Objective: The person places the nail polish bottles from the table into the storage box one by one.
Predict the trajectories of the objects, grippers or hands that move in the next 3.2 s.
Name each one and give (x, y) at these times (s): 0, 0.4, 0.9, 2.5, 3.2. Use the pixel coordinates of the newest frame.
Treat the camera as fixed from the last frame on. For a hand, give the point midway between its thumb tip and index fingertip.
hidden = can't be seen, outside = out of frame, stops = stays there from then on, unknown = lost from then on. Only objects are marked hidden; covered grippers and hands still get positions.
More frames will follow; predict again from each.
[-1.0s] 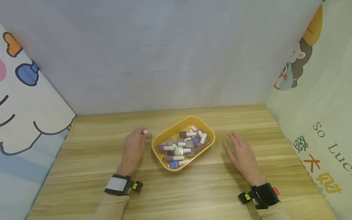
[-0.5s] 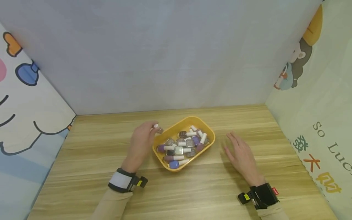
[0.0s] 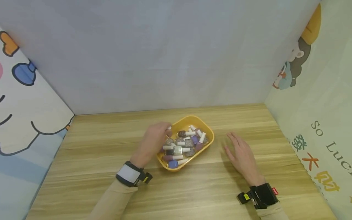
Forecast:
left hand: (169, 130) (171, 134) (174, 135) (182, 138) (182, 137)

